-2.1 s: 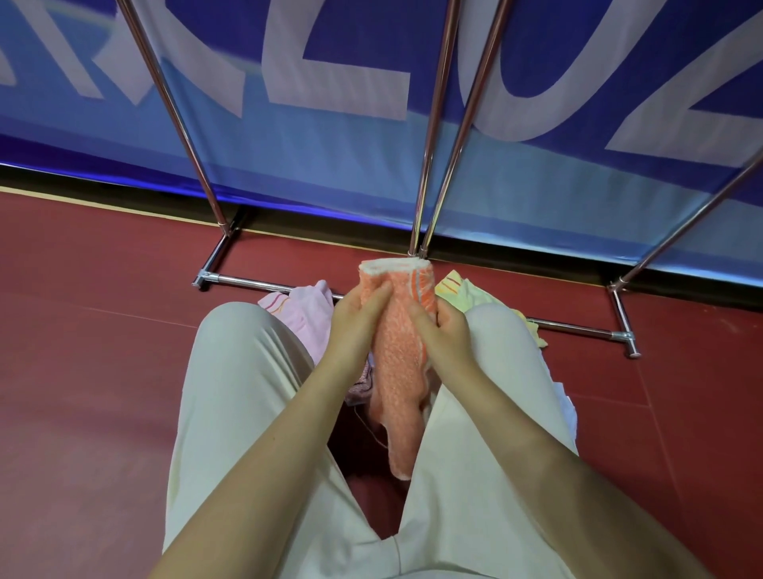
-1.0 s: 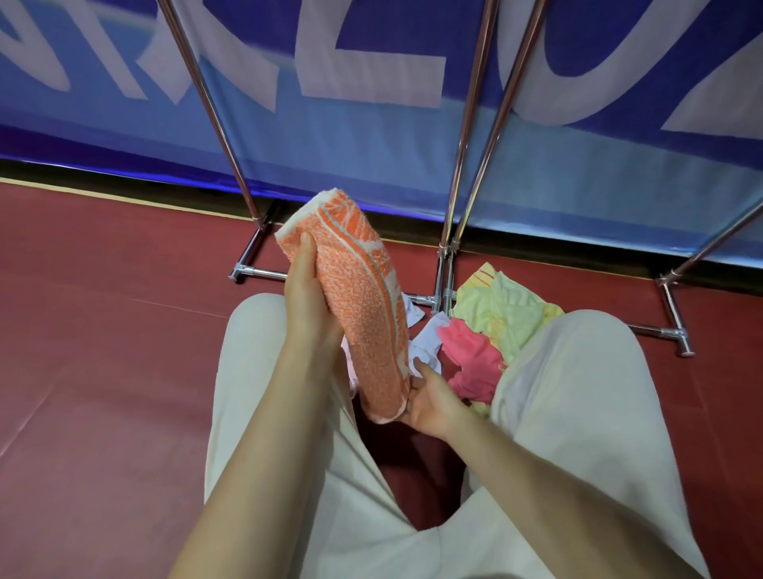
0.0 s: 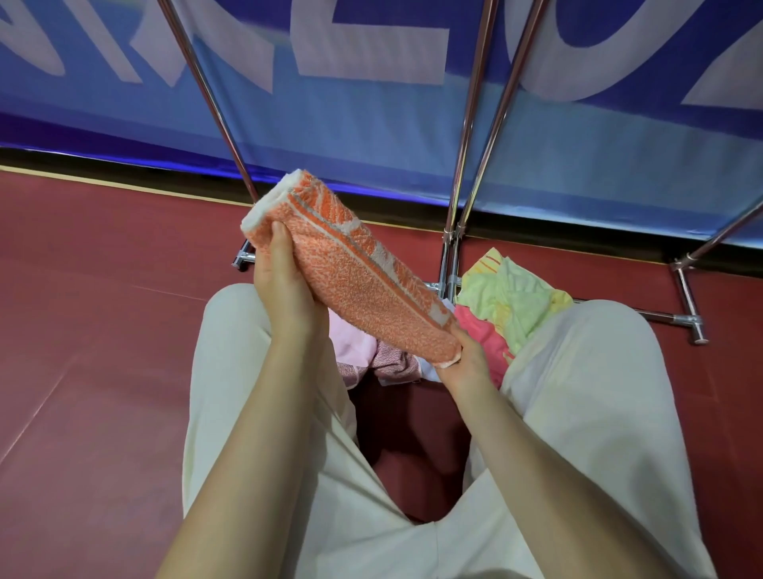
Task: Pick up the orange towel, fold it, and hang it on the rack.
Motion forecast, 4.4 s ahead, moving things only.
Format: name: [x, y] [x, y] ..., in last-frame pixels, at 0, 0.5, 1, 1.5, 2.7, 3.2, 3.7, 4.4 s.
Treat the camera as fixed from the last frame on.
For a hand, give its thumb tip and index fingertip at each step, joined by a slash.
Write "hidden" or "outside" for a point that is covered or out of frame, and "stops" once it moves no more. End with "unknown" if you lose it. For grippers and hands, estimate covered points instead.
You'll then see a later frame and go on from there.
orange patterned towel: [355, 277] [360, 273] [395, 266] [406, 129] outside outside outside outside
left hand: [280, 223]/[293, 216] [284, 205]/[292, 194] [366, 183]/[378, 175] outside outside outside outside outside
right hand: [440, 327]/[435, 318] [455, 322]/[452, 317] [403, 308]/[435, 263] [409, 228]/[416, 213] outside outside outside outside

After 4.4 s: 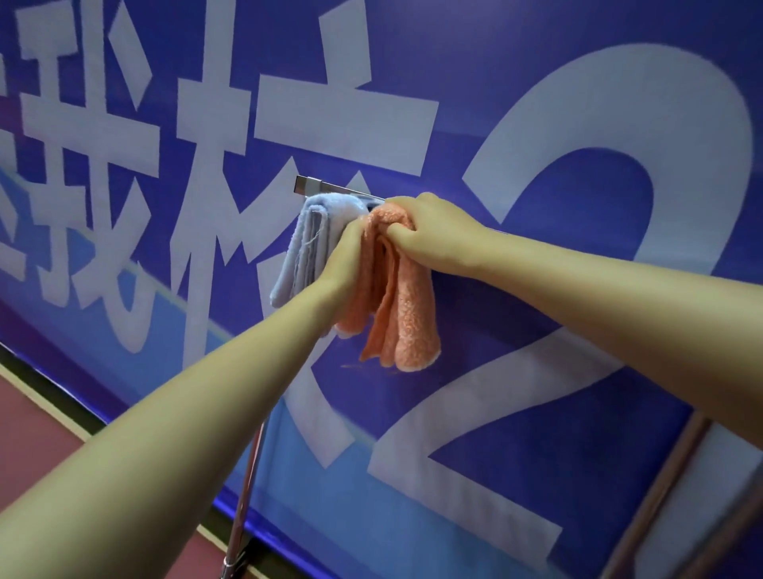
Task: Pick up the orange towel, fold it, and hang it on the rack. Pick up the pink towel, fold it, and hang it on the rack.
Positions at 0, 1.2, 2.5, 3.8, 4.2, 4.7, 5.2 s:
left hand: [383, 216]/[404, 239] [336, 279]/[349, 292] outside outside outside unknown
right hand: [379, 218]/[377, 221] [445, 299]/[425, 289] outside outside outside unknown

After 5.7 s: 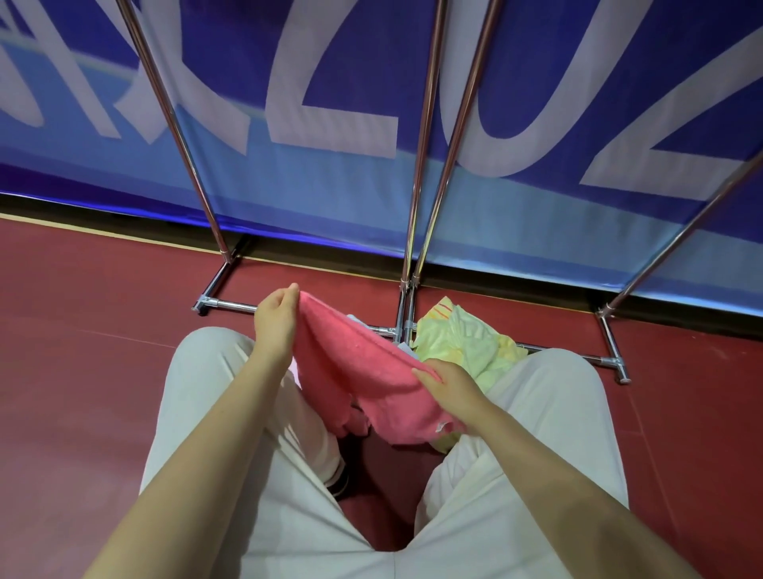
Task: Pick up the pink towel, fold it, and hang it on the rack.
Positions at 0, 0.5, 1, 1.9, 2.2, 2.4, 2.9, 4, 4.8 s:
bright pink towel: [367, 376] [371, 369] [383, 383] [381, 361] [385, 381] [376, 401] [384, 377] [395, 386] [385, 383]
left hand: [292, 286]/[300, 306] [333, 296]/[326, 317] [381, 306]/[378, 322] [359, 317]/[360, 323] [385, 325]/[389, 329] [387, 329]/[395, 333] [349, 336]/[342, 340] [364, 319]/[372, 327] [369, 336]/[383, 334]
right hand: [414, 368]/[423, 387] [419, 336]/[418, 326] [395, 333]/[400, 348] [469, 322]/[463, 337] [400, 343]/[395, 320] [392, 344]/[393, 354] [465, 323]/[460, 340] [422, 332]/[416, 332] [377, 339]/[376, 337]

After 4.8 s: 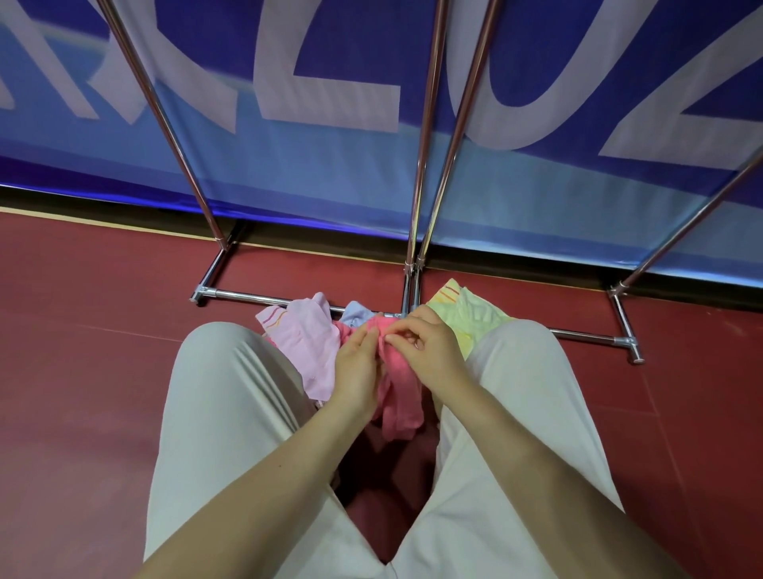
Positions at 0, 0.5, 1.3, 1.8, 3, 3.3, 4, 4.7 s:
bright pink towel: [397, 382] [398, 387] [384, 382] [339, 352] [374, 367] [375, 376] [367, 353] [359, 360]
left hand: [378, 333]/[393, 330] [387, 330]/[398, 322] [359, 307]/[368, 299] [281, 275]/[289, 263] [267, 280]/[271, 273] [274, 281]/[277, 274] [253, 275]/[259, 267] [238, 278]/[249, 274]
right hand: [387, 336]/[386, 335] [402, 326]/[403, 331] [389, 344]/[388, 341] [386, 371]/[390, 377] [461, 352]/[444, 343] [484, 395]/[486, 392] [485, 353]/[485, 343] [463, 348]/[466, 351]

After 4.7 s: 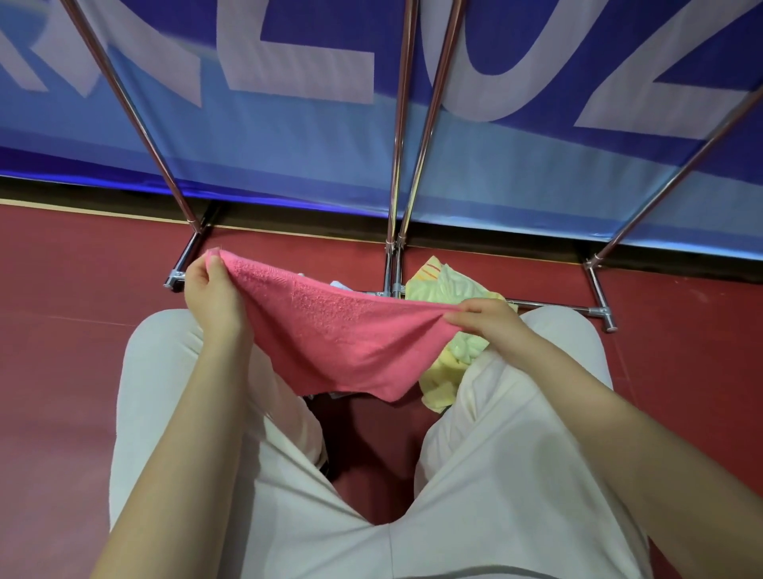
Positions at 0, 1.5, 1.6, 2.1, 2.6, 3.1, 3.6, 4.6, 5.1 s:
bright pink towel: [340, 334] [382, 320] [385, 320] [370, 340] [374, 357] [385, 350] [387, 355] [370, 338] [388, 316]
left hand: [210, 255]/[221, 251] [360, 278]/[374, 286] [361, 274]/[377, 285] [369, 284]/[382, 286] [358, 293]/[364, 297] [379, 288]/[390, 280] [380, 290]/[391, 284] [358, 284]/[371, 275] [323, 274]/[338, 267]
right hand: [443, 318]/[446, 322] [401, 272]/[409, 291] [389, 274]/[393, 292] [380, 290]/[380, 283] [384, 296]/[381, 294] [396, 288]/[383, 280] [399, 290]/[394, 286] [404, 315]/[405, 313] [431, 277]/[434, 273]

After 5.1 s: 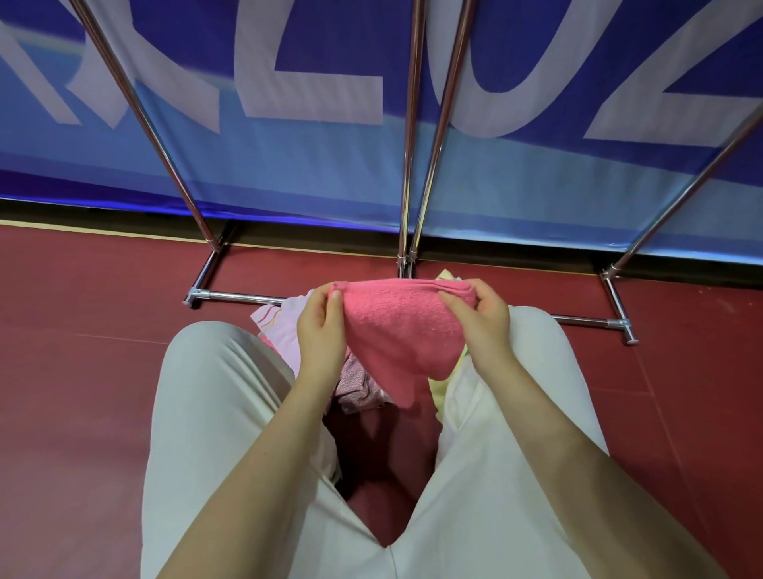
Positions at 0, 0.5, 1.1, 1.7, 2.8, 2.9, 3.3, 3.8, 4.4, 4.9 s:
bright pink towel: [399, 332] [390, 349] [392, 344] [380, 342] [368, 331] [361, 326] [334, 321] [300, 345] [338, 292] [323, 44]
left hand: [334, 292]/[349, 285] [330, 295]/[342, 292] [369, 307]/[381, 311] [362, 286]/[377, 281] [351, 265]/[363, 264] [344, 263]/[356, 260] [301, 268]/[314, 262] [245, 286]/[254, 280] [228, 192]/[237, 200] outside
right hand: [441, 293]/[444, 288] [432, 295]/[442, 314] [403, 294]/[412, 312] [391, 295]/[386, 268] [362, 304]/[386, 271] [350, 314]/[378, 282] [342, 339]/[349, 325] [332, 373]/[336, 380] [362, 278]/[359, 286] outside/[347, 22]

